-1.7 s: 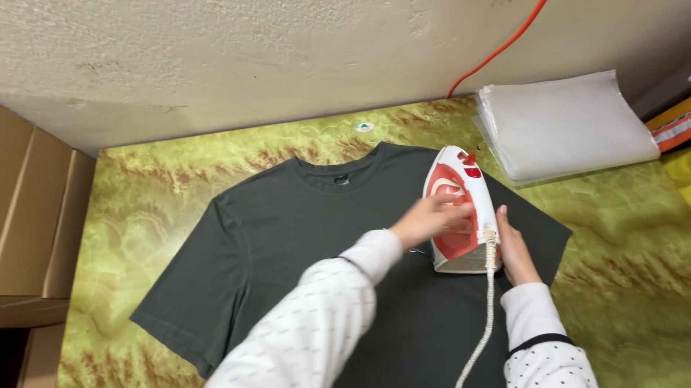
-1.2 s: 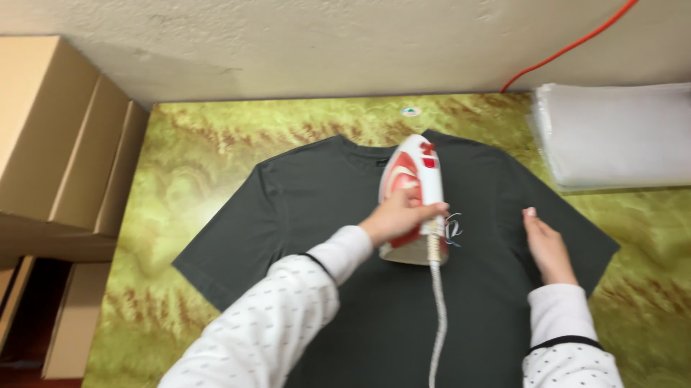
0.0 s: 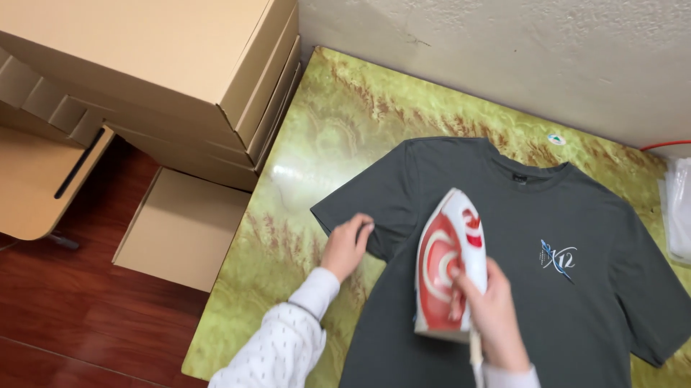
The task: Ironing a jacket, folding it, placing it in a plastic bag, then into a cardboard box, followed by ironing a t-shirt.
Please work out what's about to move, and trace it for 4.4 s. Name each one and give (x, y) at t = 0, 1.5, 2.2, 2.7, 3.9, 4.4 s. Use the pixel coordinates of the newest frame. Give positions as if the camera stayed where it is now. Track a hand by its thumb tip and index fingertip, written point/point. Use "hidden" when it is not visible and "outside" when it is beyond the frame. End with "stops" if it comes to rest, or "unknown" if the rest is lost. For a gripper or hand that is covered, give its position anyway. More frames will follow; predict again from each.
red and white steam iron: (450, 265) (624, 370) (496, 329) (397, 312) outside outside
left hand: (371, 228)/(372, 227) (564, 344)/(555, 320) (547, 374)/(537, 355) (404, 343)/(403, 320) (342, 350)/(362, 332) outside
right hand: (452, 267)/(459, 270) outside outside (544, 345)/(552, 336) outside outside

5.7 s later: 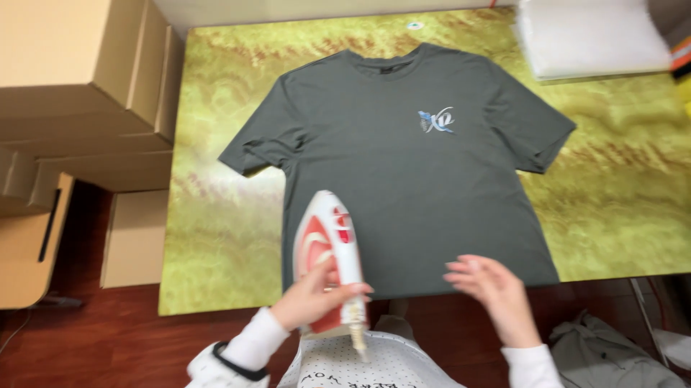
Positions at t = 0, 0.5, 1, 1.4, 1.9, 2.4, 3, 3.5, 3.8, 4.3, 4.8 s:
red and white steam iron: (328, 264) (577, 199) (518, 102) (584, 137) (567, 121) (553, 116) (563, 111) (673, 197) (676, 221) (674, 225) (636, 222)
left hand: (364, 289)/(362, 274) (532, 190)/(520, 191) (471, 124)/(474, 100) (480, 118)/(475, 99) (549, 110)/(547, 102) (598, 113)/(580, 116) (620, 137)/(594, 123) (638, 232)/(652, 217) (628, 254)/(649, 236) (419, 226)/(423, 217) (303, 252)/(286, 256)
right hand: (474, 267)/(464, 260) (592, 186)/(583, 180) (532, 76)/(526, 81) (607, 122)/(594, 123) (589, 109)/(577, 107) (583, 119)/(569, 122) (622, 128)/(600, 127) (645, 237)/(651, 227) (645, 250)/(656, 230) (639, 257)/(670, 261) (527, 227)/(534, 234)

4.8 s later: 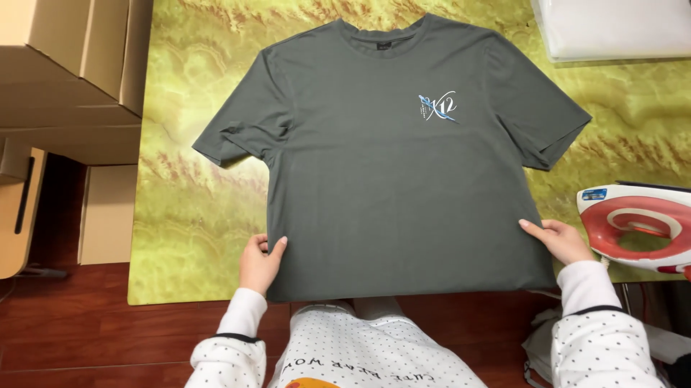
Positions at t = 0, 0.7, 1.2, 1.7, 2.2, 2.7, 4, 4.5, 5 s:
red and white steam iron: (639, 226) (639, 226) (639, 226) (639, 226) (639, 226) (652, 224) (467, 144) (523, 146) (519, 138)
dark gray t-shirt: (397, 167) (405, 148) (395, 142) stops
left hand: (283, 239)/(266, 242) (267, 119)/(265, 127) (374, 128)/(365, 101) (307, 128)/(274, 103) (278, 218)/(261, 195) (268, 228)/(251, 206) (269, 186)/(273, 153) (383, 171)/(386, 141) (563, 155)/(548, 153)
right hand: (523, 222)/(529, 229) (536, 113)/(542, 114) (410, 112)/(415, 93) (513, 121)/(532, 101) (535, 207)/(546, 190) (634, 242)/(674, 235) (474, 126)/(476, 135) (536, 125)/(534, 141) (601, 130)/(556, 132)

